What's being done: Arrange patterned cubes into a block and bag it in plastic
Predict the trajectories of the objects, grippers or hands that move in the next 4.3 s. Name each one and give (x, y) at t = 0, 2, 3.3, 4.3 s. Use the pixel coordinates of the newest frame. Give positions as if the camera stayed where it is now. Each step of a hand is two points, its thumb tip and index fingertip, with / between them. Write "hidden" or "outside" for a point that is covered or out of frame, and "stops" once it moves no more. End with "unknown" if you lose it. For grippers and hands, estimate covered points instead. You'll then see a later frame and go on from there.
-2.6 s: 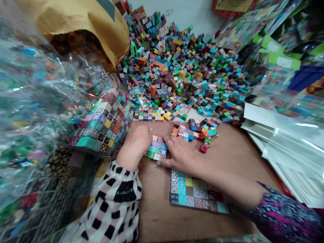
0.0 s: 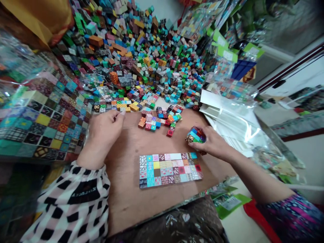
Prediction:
left hand: (123, 114)/(120, 124) (136, 124)/(131, 127) (137, 125)/(132, 130) (138, 126)/(133, 131)
right hand: (190, 142)/(193, 129) (209, 154)/(208, 156) stops

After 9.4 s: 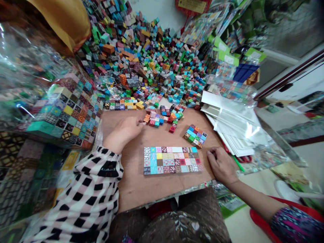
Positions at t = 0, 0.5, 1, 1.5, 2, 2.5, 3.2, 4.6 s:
left hand: (143, 123)/(141, 125) (144, 123)/(141, 126) (143, 123)/(141, 125) (145, 123)/(142, 125) (145, 123)/(144, 124) (146, 122)/(144, 124) (145, 124)/(145, 121) (151, 128)/(146, 119)
right hand: (208, 152)/(209, 154) (208, 151)/(210, 154) (209, 151)/(210, 154) (208, 151)/(209, 155) (208, 151)/(209, 154) (209, 151)/(209, 154) (209, 151)/(209, 154) (171, 122)/(169, 119)

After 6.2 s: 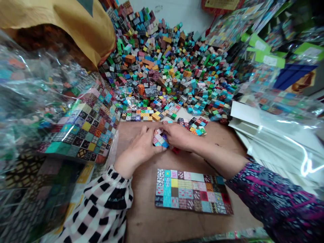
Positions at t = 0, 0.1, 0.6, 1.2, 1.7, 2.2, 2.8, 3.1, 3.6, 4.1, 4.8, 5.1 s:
left hand: (163, 148)/(156, 131) (163, 147)/(157, 131) (163, 149)/(154, 135) (164, 147)/(156, 135) (163, 148)/(156, 136) (164, 148)/(155, 136) (163, 151)/(157, 135) (163, 151)/(157, 135) (160, 152)/(159, 134) (162, 152)/(158, 135) (159, 140)/(149, 134) (159, 146)/(153, 128)
right hand: (167, 134)/(159, 132) (168, 135)/(161, 134) (168, 127)/(163, 125) (171, 138)/(170, 140) (174, 125)/(169, 124) (168, 123)/(164, 119) (164, 133)/(156, 133) (167, 137)/(156, 135) (177, 151)/(172, 149) (172, 158)/(167, 149) (174, 147)/(163, 142) (185, 140)/(176, 136)

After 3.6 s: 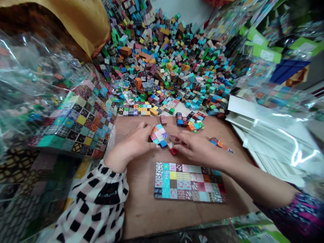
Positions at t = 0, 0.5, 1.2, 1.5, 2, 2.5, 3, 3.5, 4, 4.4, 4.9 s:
orange, teal and green cube strip: hidden (196, 126) (196, 126) (194, 126) (192, 126) (187, 126) (159, 127) (156, 128) (160, 129) stops
small brown patterned cube piece: (164, 120) (164, 120) (164, 120) (164, 120) (164, 120) (164, 120) (163, 121) (163, 121) (163, 122) (169, 129) (169, 129)
left hand: (159, 146)/(158, 129) (160, 146)/(156, 129) (157, 135)/(147, 129) (157, 140)/(151, 123) (158, 147)/(153, 134) (158, 150)/(158, 127) (154, 147)/(156, 122) (154, 147)/(154, 123) (157, 149)/(160, 127) stops
right hand: (175, 145)/(171, 143) (170, 151)/(165, 143) (173, 141)/(161, 136) (183, 133)/(174, 130) (195, 130)/(192, 126) (189, 129)/(186, 125) (160, 129)/(154, 125) (160, 126)/(153, 126) (166, 125)/(164, 125) (171, 128)/(169, 130) (170, 128)/(170, 131)

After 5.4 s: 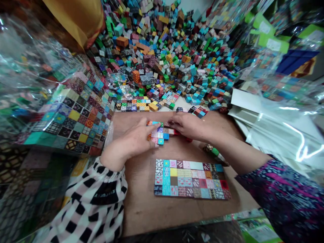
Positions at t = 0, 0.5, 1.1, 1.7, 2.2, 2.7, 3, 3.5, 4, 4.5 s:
black patterned cube: hidden hidden hidden hidden hidden hidden hidden hidden (187, 116) (177, 126)
right hand: (170, 124)/(169, 126) (182, 122)/(173, 123) (178, 125)/(170, 125) (206, 126)/(201, 122) (201, 130)/(201, 124) (200, 125)/(204, 121) (191, 110)/(190, 105) (201, 110)/(201, 111) (193, 118)/(186, 115) (185, 127)/(172, 126)

